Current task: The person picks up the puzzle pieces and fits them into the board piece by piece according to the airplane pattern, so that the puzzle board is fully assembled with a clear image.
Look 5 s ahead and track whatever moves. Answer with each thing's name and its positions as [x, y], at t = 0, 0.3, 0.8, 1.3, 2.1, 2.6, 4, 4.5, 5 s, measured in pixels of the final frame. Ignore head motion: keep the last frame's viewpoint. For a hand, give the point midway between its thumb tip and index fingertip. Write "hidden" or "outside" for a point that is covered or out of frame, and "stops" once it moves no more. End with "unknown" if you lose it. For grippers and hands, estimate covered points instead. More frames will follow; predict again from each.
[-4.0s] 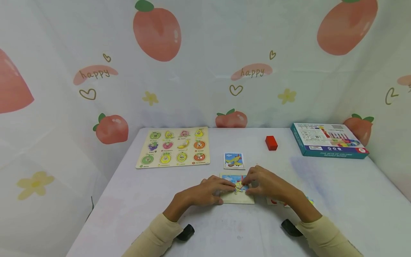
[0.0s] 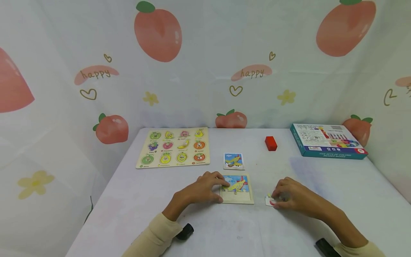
white puzzle piece with red patch: [270, 201] [270, 201] [260, 194] [242, 191] [228, 194] stops
right hand: [270, 206] [270, 206] [261, 199] [244, 196] [229, 198] [228, 199] [228, 198] [235, 189] [259, 189]

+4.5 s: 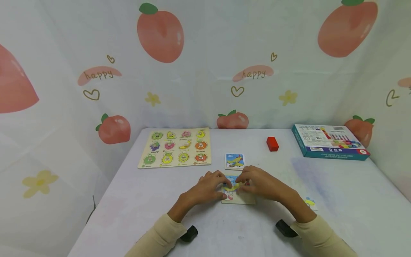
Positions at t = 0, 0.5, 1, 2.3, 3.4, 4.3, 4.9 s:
white, red and yellow puzzle piece: [291, 204] [291, 204] [291, 204] [289, 203] [265, 194] [242, 193] [237, 195]
right hand: [236, 189] [260, 190] [281, 197] [292, 208] [267, 199] [245, 197] [240, 199]

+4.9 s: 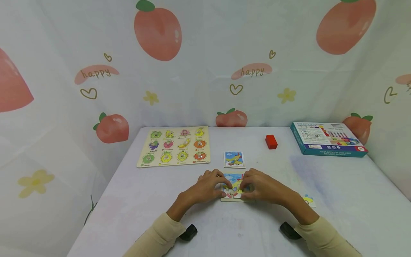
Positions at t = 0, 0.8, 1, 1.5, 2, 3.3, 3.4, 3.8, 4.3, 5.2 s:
puzzle piece with yellow wingtip: [310, 201] [310, 201] [310, 201] [310, 201] [310, 201] [310, 201] [310, 201] [310, 201] [310, 200] [277, 189]
right hand: [239, 197] [236, 198] [236, 198] [236, 200] [236, 196] [299, 197] [303, 198] [311, 203] [311, 205] [279, 195]

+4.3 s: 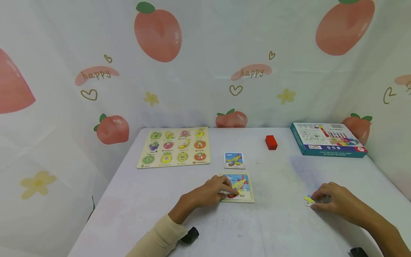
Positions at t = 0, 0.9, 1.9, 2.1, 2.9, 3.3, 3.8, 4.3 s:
puzzle piece with yellow wingtip: [310, 201] [277, 189] [249, 190] [247, 192] [245, 193] [245, 194] [245, 194] hidden
right hand: [311, 205] [279, 195] [249, 195] [247, 197] [245, 199] stops

